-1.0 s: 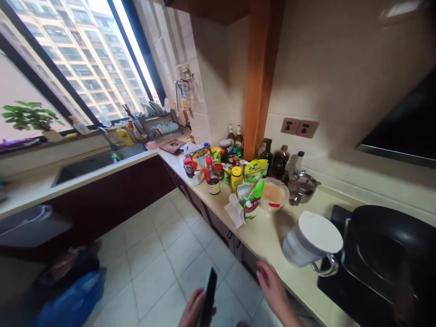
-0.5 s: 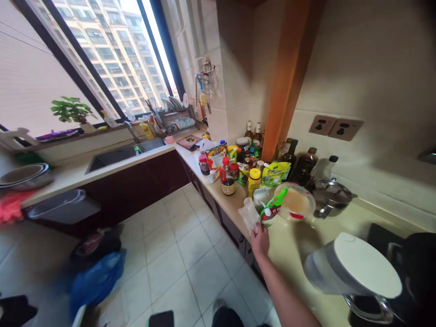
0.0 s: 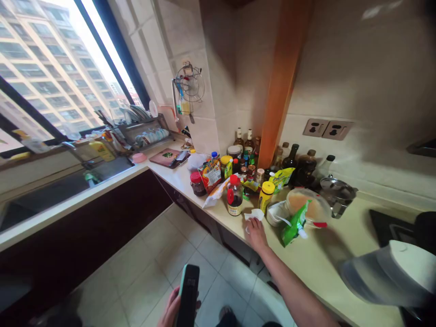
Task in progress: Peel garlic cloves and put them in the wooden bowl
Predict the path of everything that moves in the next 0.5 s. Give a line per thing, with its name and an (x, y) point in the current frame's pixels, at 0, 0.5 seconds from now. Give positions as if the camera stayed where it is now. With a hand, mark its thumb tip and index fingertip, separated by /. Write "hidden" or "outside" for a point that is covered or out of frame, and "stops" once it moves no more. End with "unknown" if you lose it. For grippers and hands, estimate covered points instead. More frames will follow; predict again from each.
smartphone in teal case: (188, 295) (235, 243)
white tissue: (254, 216) (269, 248)
left hand: (182, 283)/(185, 277) (241, 238)/(237, 231)
right hand: (249, 229)/(246, 222) (279, 275)/(267, 257)

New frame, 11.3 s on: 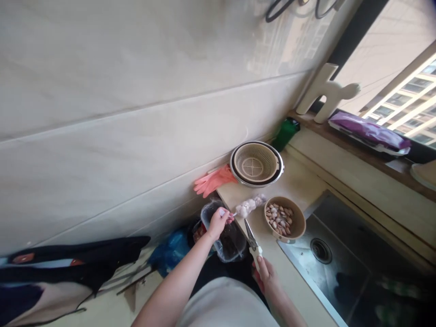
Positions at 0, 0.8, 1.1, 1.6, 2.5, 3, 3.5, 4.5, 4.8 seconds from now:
kitchen scissors with cream handles: (254, 247) (241, 234) (239, 234) (237, 237) (238, 233) (241, 231) (243, 229) (247, 236) (249, 234)
left hand: (231, 211)/(229, 213) (231, 225)/(231, 229) (228, 224)/(229, 228) (226, 225)/(227, 228) (226, 222)/(228, 226) (230, 220)/(231, 222) (231, 218)/(232, 221) (234, 221)/(234, 224) (234, 220)/(234, 224)
right hand: (258, 253)/(252, 267) (242, 238)/(245, 248) (238, 237)/(245, 250) (236, 237)/(238, 249) (238, 233)/(241, 245) (240, 230)/(242, 240) (243, 229)/(243, 238) (248, 244)/(246, 244) (249, 242)/(248, 245)

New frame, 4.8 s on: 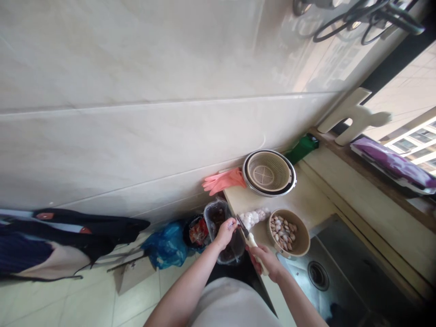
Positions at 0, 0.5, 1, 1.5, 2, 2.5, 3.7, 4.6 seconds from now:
kitchen scissors with cream handles: (251, 241) (261, 256) (333, 236) (303, 206) stops
left hand: (238, 224)/(237, 227) (237, 223)/(236, 227) (231, 239)/(228, 220) (252, 231)/(245, 212) (250, 226)/(246, 217) (240, 216)/(239, 214) (237, 221)/(235, 220) (234, 241)/(234, 239)
right hand: (251, 249)/(249, 251) (265, 277)/(261, 259) (327, 246)/(343, 243) (309, 209)/(317, 207) (250, 231)/(252, 224) (249, 233)/(247, 224) (245, 235)/(242, 226) (233, 245)/(233, 243)

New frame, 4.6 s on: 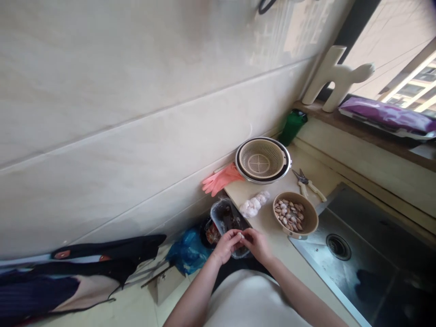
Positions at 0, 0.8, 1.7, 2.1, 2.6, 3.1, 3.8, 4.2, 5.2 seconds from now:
garlic clove: (241, 235) (297, 223) (305, 217) (306, 219) (257, 233) (235, 241) (221, 226) (226, 226) hidden
left hand: (240, 235)/(241, 233) (298, 222)/(291, 222) (302, 214)/(294, 213) (305, 219)/(301, 217) (259, 234)/(258, 233) (237, 242)/(236, 247) (222, 227)/(221, 226) (226, 227)/(225, 226) unknown
right hand: (241, 239)/(240, 237) (293, 227)/(294, 224) (311, 220)/(308, 215) (308, 221)/(308, 218) (260, 233)/(258, 233) (237, 239)/(241, 242) (235, 236)/(236, 238) (233, 238)/(230, 231) (258, 215)/(256, 206)

